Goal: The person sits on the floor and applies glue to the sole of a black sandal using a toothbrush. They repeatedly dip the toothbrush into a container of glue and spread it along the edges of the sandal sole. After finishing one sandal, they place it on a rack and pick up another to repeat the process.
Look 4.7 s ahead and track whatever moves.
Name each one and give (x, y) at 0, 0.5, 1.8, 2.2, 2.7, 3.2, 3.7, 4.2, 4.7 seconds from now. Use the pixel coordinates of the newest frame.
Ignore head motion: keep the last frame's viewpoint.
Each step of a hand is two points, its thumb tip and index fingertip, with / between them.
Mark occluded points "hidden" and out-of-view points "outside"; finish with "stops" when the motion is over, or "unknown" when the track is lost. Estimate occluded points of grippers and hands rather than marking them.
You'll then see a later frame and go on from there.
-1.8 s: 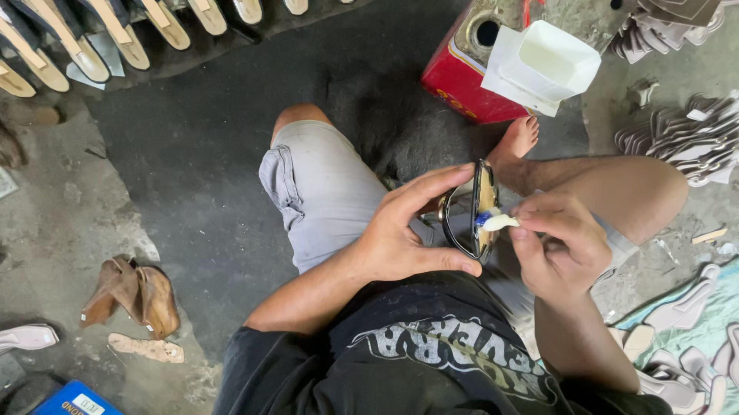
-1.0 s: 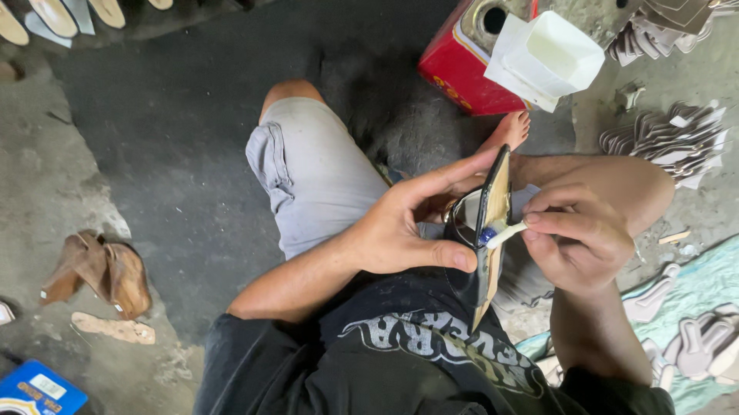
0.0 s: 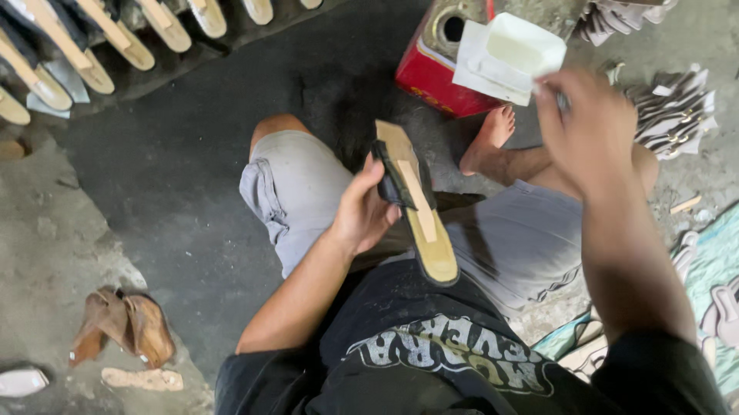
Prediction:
blue and white toothbrush: (547, 90) (573, 45) (502, 183) (508, 175) (504, 223) (504, 217) (501, 213) (504, 224) (534, 267)
black sandal with tan sole: (413, 198) (411, 189) (454, 228) (461, 228) (435, 192) (419, 172) (420, 173) (421, 173) (440, 158)
left hand: (379, 158)/(403, 144) (384, 176)/(374, 135) (441, 253)/(440, 162) (448, 251)/(446, 158) (429, 203)/(393, 126) (427, 189)/(372, 123) (424, 188)/(374, 120) (418, 177)/(373, 110) (411, 155)/(383, 110)
right hand: (545, 94)/(545, 90) (560, 53)/(557, 51) (501, 184)/(503, 172) (505, 174)/(511, 166) (503, 220)/(506, 215) (508, 215)/(509, 211) (502, 212)/(504, 209) (503, 226)/(506, 218) (497, 230)/(521, 213)

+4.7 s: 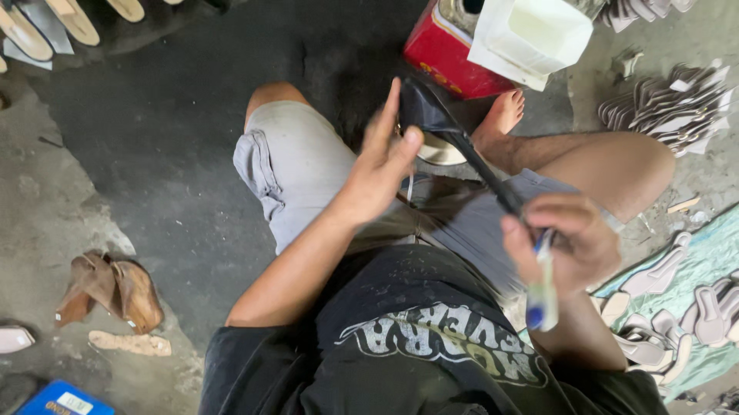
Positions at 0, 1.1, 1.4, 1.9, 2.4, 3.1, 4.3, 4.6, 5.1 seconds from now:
blue and white toothbrush: (543, 263) (615, 46) (558, 138) (486, 186) (483, 214) (542, 141) (522, 177) (521, 177) (486, 203)
black sandal with tan sole: (454, 136) (414, 146) (428, 158) (439, 166) (435, 156) (467, 185) (454, 198) (457, 196) (440, 151)
left hand: (422, 131)/(396, 78) (425, 165)/(389, 121) (425, 164)/(411, 156) (435, 172)/(430, 170) (434, 164)/(426, 148) (445, 209)/(465, 154) (438, 202)/(465, 137) (440, 199)/(461, 141) (421, 170)/(423, 103)
right hand: (507, 220)/(535, 204) (630, 51)/(622, 44) (557, 140)/(559, 121) (485, 186)/(485, 176) (479, 215)/(484, 207) (540, 148)/(549, 132) (519, 178)/(530, 174) (518, 176)/(528, 171) (482, 202)/(490, 198)

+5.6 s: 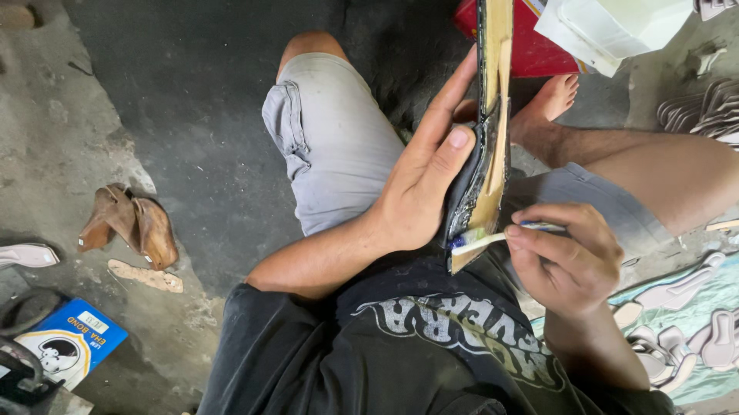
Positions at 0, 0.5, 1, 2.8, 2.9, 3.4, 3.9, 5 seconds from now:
blue and white toothbrush: (512, 233) (513, 226) (520, 232) outside outside outside outside (563, 223)
black sandal with tan sole: (485, 133) (522, 127) (543, 134) hidden hidden hidden hidden hidden
left hand: (467, 132)/(470, 67) (471, 136)/(476, 75) (475, 143)/(484, 84) unknown
right hand: (509, 231)/(515, 229) (510, 223)/(520, 221) (522, 231)/(525, 222) outside outside outside outside (524, 207)/(553, 211)

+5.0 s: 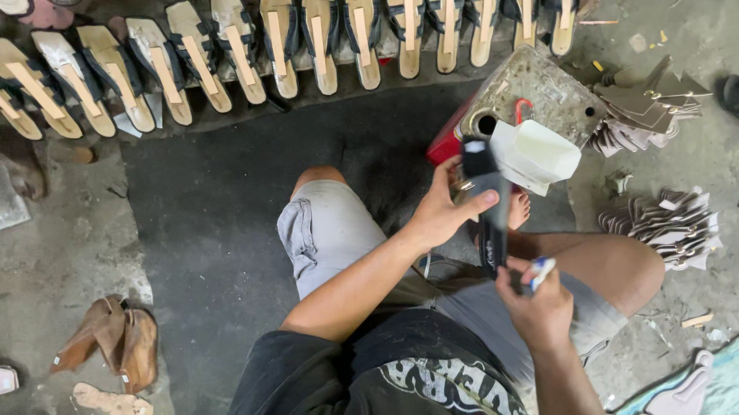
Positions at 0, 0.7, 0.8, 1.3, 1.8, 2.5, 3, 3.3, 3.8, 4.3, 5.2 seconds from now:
blue and white toothbrush: (535, 280) (578, 156) (572, 148) (580, 207) (507, 251) (513, 277) (514, 264) (516, 282) (520, 273) (526, 274) (544, 270)
black sandal with tan sole: (487, 205) (443, 222) (446, 222) (445, 206) (461, 202) (468, 209) (483, 236) (486, 247) (489, 250) (489, 266) (490, 281)
left hand: (488, 198)/(461, 161) (444, 219)/(427, 177) (450, 236)/(427, 182) (446, 242)/(432, 198) (461, 247)/(464, 242) (463, 252)/(466, 244) (476, 279)/(476, 236) (476, 293)/(474, 226) (481, 298)/(480, 217) (476, 308)/(480, 219) (475, 312)/(488, 227)
right hand: (501, 271)/(524, 270) (580, 166)/(580, 160) (572, 157)/(567, 151) (581, 213)/(583, 206) (508, 257)/(514, 248) (509, 272)/(514, 264) (511, 265)/(517, 257) (515, 277)/(519, 269) (516, 272)/(525, 266) (524, 271)/(532, 264) (545, 268)/(550, 262)

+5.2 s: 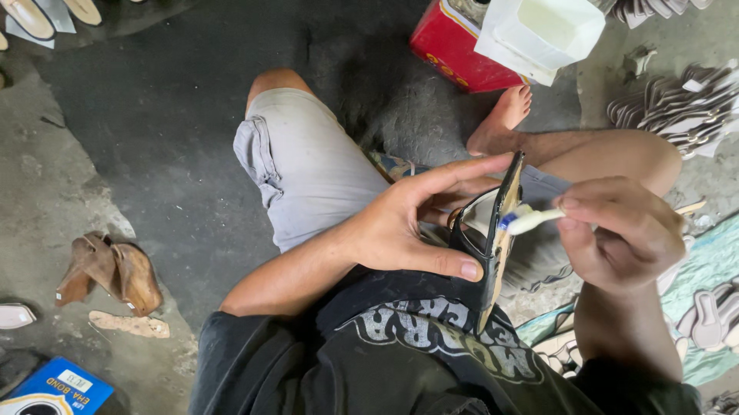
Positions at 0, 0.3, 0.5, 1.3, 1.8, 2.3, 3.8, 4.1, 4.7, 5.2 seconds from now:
blue and white toothbrush: (560, 213) (549, 231) (551, 234) (500, 209) (582, 23) (560, 153) (522, 216) (545, 169) (529, 225) (525, 218)
black sandal with tan sole: (494, 236) (494, 238) (494, 239) (423, 184) (443, 179) (453, 171) (476, 223) (487, 236) (465, 179) (450, 156)
left hand: (473, 274)/(497, 164) (475, 274)/(498, 165) (474, 275)/(499, 167) (390, 132)/(434, 114) (420, 146)/(427, 117) (438, 171)/(419, 90) (456, 232)/(462, 131) (466, 244)/(479, 142) (458, 187)/(428, 92) (451, 175)/(400, 87)
right hand: (561, 210)/(570, 205) (554, 224)/(562, 219) (555, 224)/(563, 219) (514, 203)/(514, 192) (580, 32)/(582, 30) (567, 154)/(566, 144) (525, 206)/(532, 195) (541, 174)/(548, 164) (527, 224)/(531, 216) (531, 214)/(534, 210)

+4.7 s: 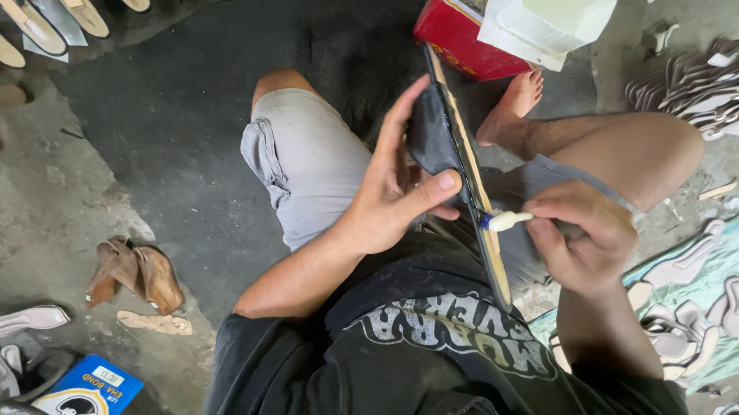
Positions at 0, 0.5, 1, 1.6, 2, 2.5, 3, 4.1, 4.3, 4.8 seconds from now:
blue and white toothbrush: (533, 216) (530, 208) (530, 206) (544, 244) (590, 234) (619, 30) (621, 40) (501, 220) (501, 220) (567, 142)
black sandal with tan sole: (462, 173) (445, 149) (446, 151) (446, 147) (492, 148) (456, 114) (429, 143) (454, 156) (456, 157) (489, 173)
left hand: (453, 181)/(419, 84) (447, 169)/(391, 81) (446, 165)/(392, 76) (436, 151)/(389, 67) (457, 163)/(419, 74) (461, 166)/(426, 86) (447, 161)/(411, 126) (453, 168)/(441, 148) (455, 171)/(446, 139) (468, 198)/(489, 145)
right hand: (532, 214)/(535, 206) (536, 203)/(539, 199) (529, 206)/(537, 202) (536, 246)/(545, 231) (542, 198)/(575, 190) (615, 29)/(617, 17) (638, 51)/(635, 46) (498, 221)/(500, 212) (499, 220)/(502, 212) (564, 144)/(574, 134)

